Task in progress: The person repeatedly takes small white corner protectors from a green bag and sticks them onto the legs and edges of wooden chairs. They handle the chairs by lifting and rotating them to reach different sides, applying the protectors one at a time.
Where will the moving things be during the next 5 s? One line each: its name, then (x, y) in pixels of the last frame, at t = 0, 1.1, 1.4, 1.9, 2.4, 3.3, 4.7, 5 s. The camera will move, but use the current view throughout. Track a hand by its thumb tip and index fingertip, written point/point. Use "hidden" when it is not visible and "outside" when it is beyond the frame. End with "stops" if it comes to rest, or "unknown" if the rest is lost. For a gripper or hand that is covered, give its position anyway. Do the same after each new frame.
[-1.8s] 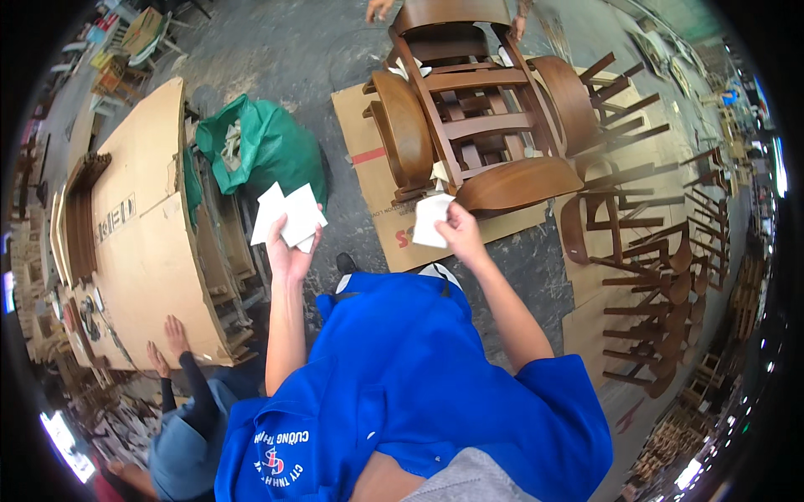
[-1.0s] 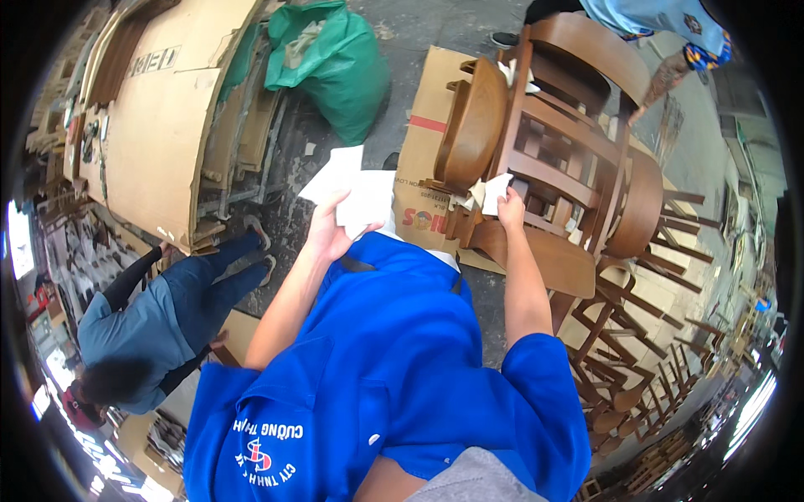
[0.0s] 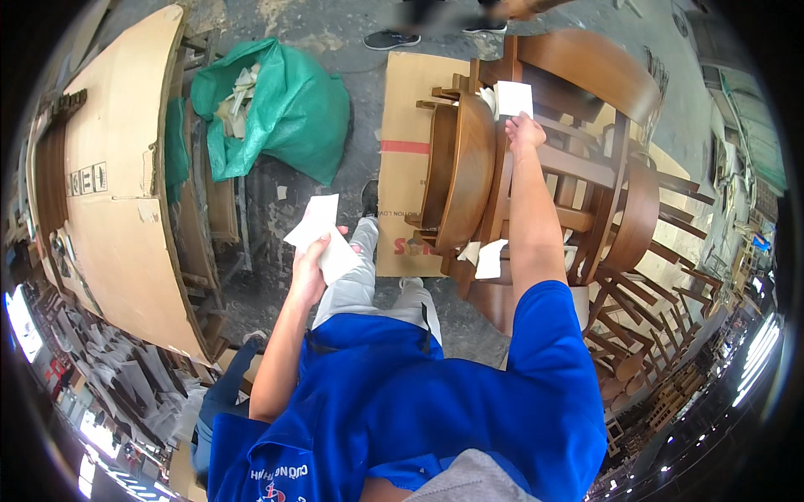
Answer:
white square protector pad: (319, 220) (598, 254) (592, 257) (595, 267) stops
white rectangular protector pad: (325, 248) (553, 251) (605, 195) (621, 148) (628, 153) stops
left hand: (327, 236)/(335, 221) (530, 246)/(527, 231) (588, 178)/(586, 174) (612, 136)/(607, 129) (617, 131)/(607, 126) outside outside outside
right hand: (520, 113)/(522, 119) (594, 256)/(595, 255) (587, 265)/(585, 262) (590, 306)/(594, 305) (416, 420)/(411, 416) (513, 335)/(510, 332) (443, 324)/(444, 322) (421, 308)/(421, 304)

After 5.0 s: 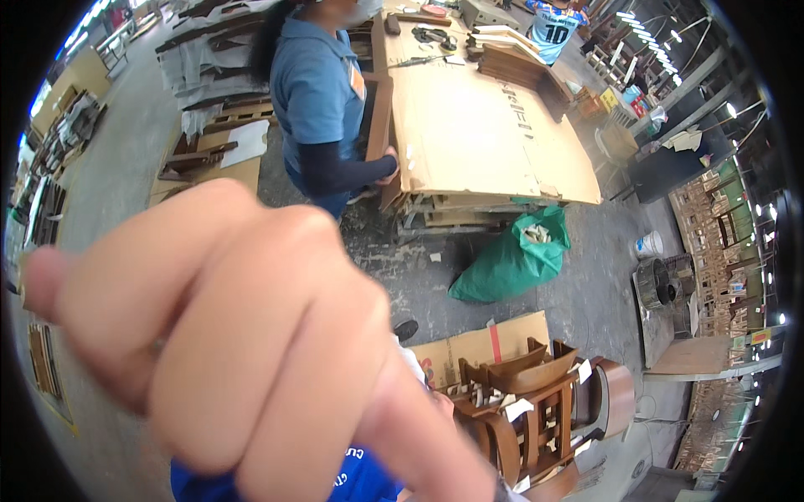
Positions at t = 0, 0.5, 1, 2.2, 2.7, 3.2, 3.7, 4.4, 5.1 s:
left hand: (58, 255)/(180, 354) (464, 275)/(462, 274) (374, 290)/(371, 293) (390, 264)/(389, 257) (389, 252)/(399, 244) (395, 260)/(398, 256) (396, 265)/(397, 260) (400, 276)/(399, 274) (387, 304)/(385, 304)
right hand: (434, 392)/(431, 392) (471, 352)/(467, 353) (464, 353)/(461, 355) (609, 263)/(610, 254) (523, 255)/(516, 255) (550, 238)/(547, 242) (528, 250)/(528, 250) (528, 244)/(528, 248) (527, 260)/(529, 266)

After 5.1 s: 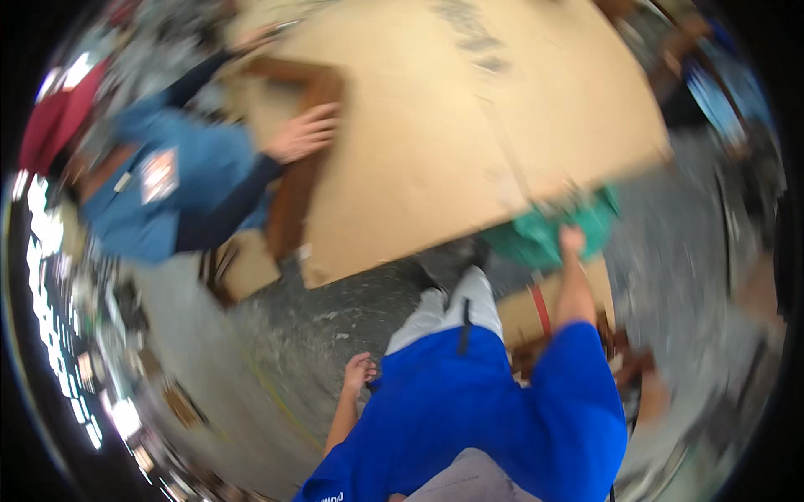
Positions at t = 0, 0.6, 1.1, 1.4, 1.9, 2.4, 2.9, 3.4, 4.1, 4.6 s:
bunch of white foam protectors: hidden hidden hidden hidden hidden (587, 203) (523, 290) (443, 353) (484, 416) (471, 421)
left hand: (368, 361)/(370, 355) (369, 331)/(371, 325) (387, 368)/(388, 361) (390, 367)/(390, 360) (392, 354)/(394, 348) (367, 320)/(366, 310) (386, 294)/(407, 277) (442, 368)/(459, 342) (474, 427)/(498, 401) (466, 434)/(495, 402)
right hand: (562, 225)/(567, 230) (571, 203)/(575, 199) (563, 178)/(570, 170) (572, 193)/(580, 184) (575, 200)/(585, 192) (607, 212)/(607, 217) (529, 310)/(540, 304) (450, 367)/(474, 353) (505, 436)/(502, 423) (504, 466)/(510, 455)

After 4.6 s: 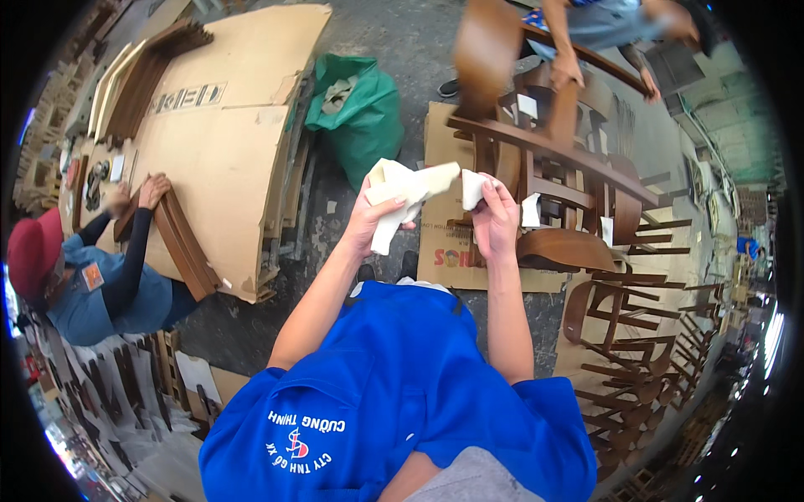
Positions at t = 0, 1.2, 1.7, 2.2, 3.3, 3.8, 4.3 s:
bunch of white foam protectors: (400, 195) (498, 248) (493, 205) (495, 165) (566, 166) (567, 170) (564, 137)
small white foam protector: (474, 188) hidden (545, 219) (535, 219) (545, 212) stops
small white foam protector strip: hidden hidden hidden hidden (607, 234) (610, 232) (644, 192)
left hand: (405, 199)/(391, 167) (506, 261)/(504, 222) (503, 208)/(493, 180) (504, 166)/(492, 143) (575, 180)/(559, 151) (575, 181)/(560, 158) (574, 141)/(563, 128)
right hand: (488, 184)/(478, 175) (512, 257)/(511, 247) (545, 222)/(547, 221) (535, 219)/(538, 215) (602, 235)/(602, 239) (606, 234)/(603, 240) (580, 138)/(578, 135)

